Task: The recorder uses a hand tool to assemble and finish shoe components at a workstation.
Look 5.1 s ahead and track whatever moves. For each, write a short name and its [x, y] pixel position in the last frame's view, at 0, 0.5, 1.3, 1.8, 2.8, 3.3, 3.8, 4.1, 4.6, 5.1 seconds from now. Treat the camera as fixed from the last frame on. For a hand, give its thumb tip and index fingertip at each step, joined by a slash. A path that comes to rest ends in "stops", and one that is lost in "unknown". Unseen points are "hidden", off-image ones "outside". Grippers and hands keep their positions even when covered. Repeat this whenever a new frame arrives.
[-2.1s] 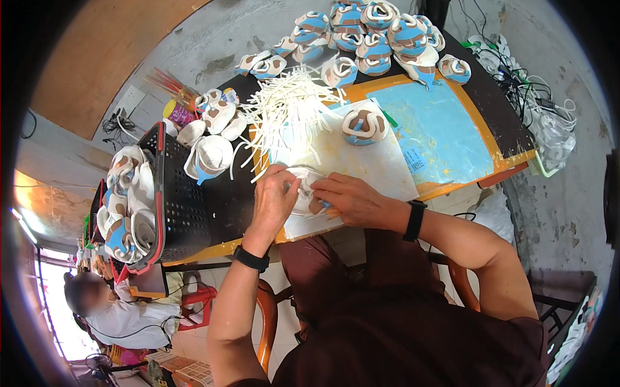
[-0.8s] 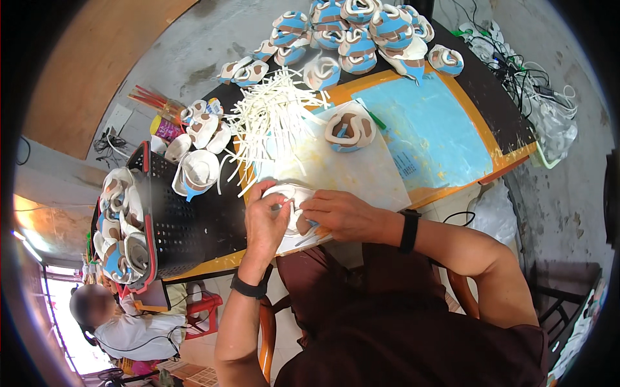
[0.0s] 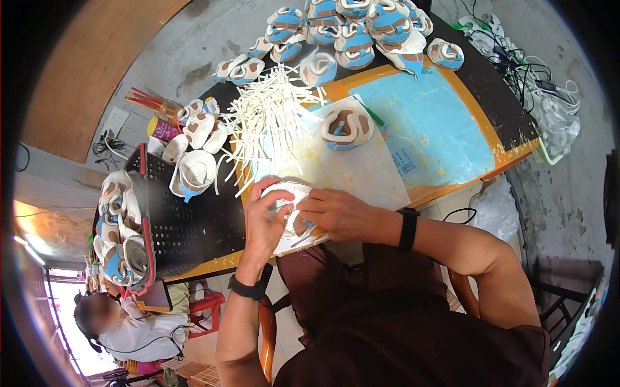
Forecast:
left hand: [289, 209]/[291, 197] [285, 204]/[286, 197] [285, 206]/[280, 204] [282, 205]/[281, 202] [289, 204]/[287, 197] [288, 201]/[283, 198] [284, 203]/[282, 197] [282, 202]/[282, 195] [283, 201]/[279, 196] [277, 199]/[276, 193]

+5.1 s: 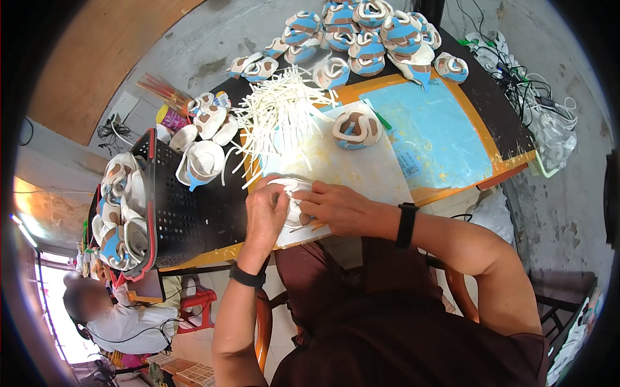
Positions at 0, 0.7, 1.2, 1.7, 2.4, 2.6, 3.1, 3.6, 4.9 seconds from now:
wooden-handled awl: hidden hidden hidden hidden [313, 192] hidden hidden hidden [322, 214]
left hand: [284, 194]/[283, 187] [283, 196]/[282, 194] [284, 195]/[282, 191] [283, 198]/[285, 188] [281, 193]/[281, 189] [282, 193]/[280, 189] [281, 194]/[281, 188] [284, 193]/[288, 185] [295, 212]/[287, 207]
right hand: [318, 221]/[308, 216] [312, 221]/[308, 209] [310, 222]/[302, 207] [312, 223]/[305, 208] [309, 202]/[301, 189] [311, 201]/[303, 196] [312, 204]/[302, 199] [307, 206]/[299, 199] [321, 221]/[316, 212]

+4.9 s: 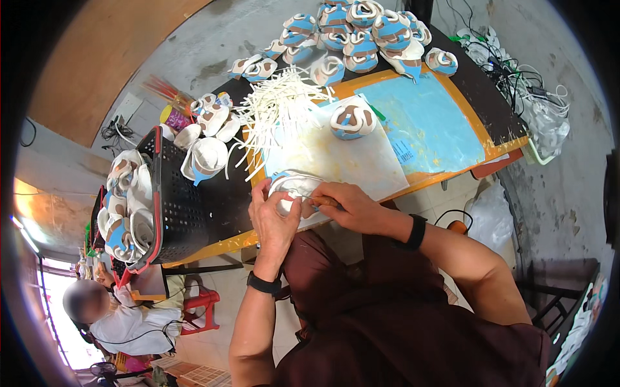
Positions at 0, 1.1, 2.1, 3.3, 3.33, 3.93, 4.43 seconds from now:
wooden-handled awl: [322, 201] [309, 195] [309, 194] hidden hidden hidden hidden
left hand: [296, 202]/[288, 198] [287, 203]/[286, 197] [292, 199]/[286, 197] [289, 206]/[285, 198] [289, 207]/[285, 198] [281, 201]/[280, 196] [284, 204]/[283, 193]
right hand: [321, 208]/[316, 200] [317, 200]/[311, 194] [316, 199]/[312, 194] [314, 210]/[304, 207] [314, 211]/[304, 207] [314, 215]/[309, 210] [312, 218]/[303, 208]

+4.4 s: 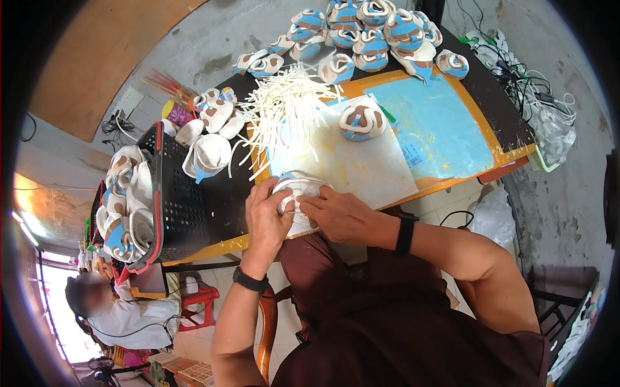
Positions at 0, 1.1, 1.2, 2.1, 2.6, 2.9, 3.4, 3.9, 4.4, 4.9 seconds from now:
white, blue and brown shoe upper: [299, 197] [297, 194] [298, 194] [297, 194] [295, 193] [293, 192] [290, 192] stops
left hand: [290, 204]/[289, 194] [287, 197]/[285, 192] [287, 197]/[284, 192] [284, 197]/[283, 193] [284, 197]/[282, 191] [281, 194]/[280, 189] stops
right hand: [318, 220]/[309, 210] [321, 222]/[308, 213] [321, 222]/[307, 214] [316, 223]/[300, 208] [316, 218]/[294, 202] [311, 214]/[295, 199] [307, 209]/[306, 207] [303, 207]/[303, 207] [305, 212]/[302, 205] [304, 207]/[297, 201]

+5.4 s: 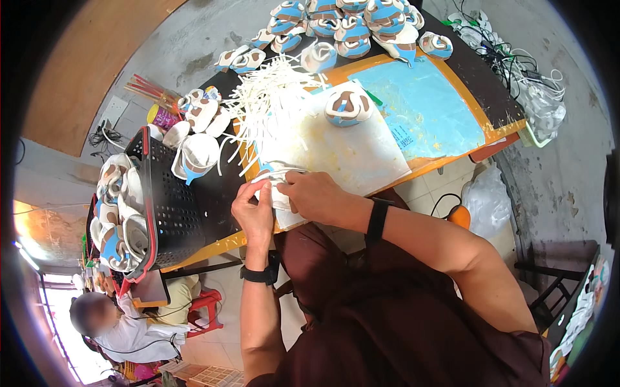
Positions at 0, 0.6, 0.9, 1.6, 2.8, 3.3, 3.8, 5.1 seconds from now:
white, blue and brown shoe upper: [279, 186] [274, 186] [273, 189] [288, 191] [293, 204] [301, 230] [294, 231] [302, 22]
wooden-handled awl: hidden hidden hidden [312, 188] [328, 176] [336, 184] [331, 179] [327, 16]
left hand: [267, 185]/[264, 181] [269, 186]/[268, 182] [271, 190]/[269, 184] [282, 212]/[283, 191] [268, 202]/[282, 192] [291, 226]/[296, 196] [291, 213]/[302, 186] [290, 202]/[284, 188]
right hand: [294, 200]/[286, 190] [289, 200]/[285, 195] [306, 202]/[298, 195] [316, 194]/[300, 178] [317, 200]/[306, 180] [318, 207]/[304, 190] [317, 197]/[310, 188] [322, 31]/[323, 20]

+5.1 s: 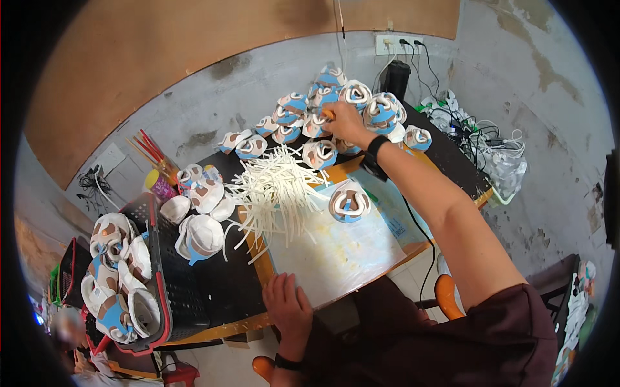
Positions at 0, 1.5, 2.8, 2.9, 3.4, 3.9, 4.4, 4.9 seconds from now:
white, blue and brown shoe upper: [316, 124] [329, 145] stops
white, blue and brown shoe upper: [350, 203] [367, 293] [380, 339] [378, 338] [371, 335] [368, 333] stops
wooden-handled awl: [328, 115] [389, 302] [402, 329] [400, 328] [394, 326] stops
left hand: [297, 290]/[291, 277] [309, 340]/[308, 335] outside/[305, 365] outside/[306, 358] outside/[319, 355] outside/[329, 369] [326, 380]/[327, 375] [320, 364]/[307, 352]
right hand: [323, 129]/[325, 119] [381, 308]/[381, 295] [390, 345]/[388, 328] [390, 344]/[387, 327] [387, 342]/[383, 323] stops

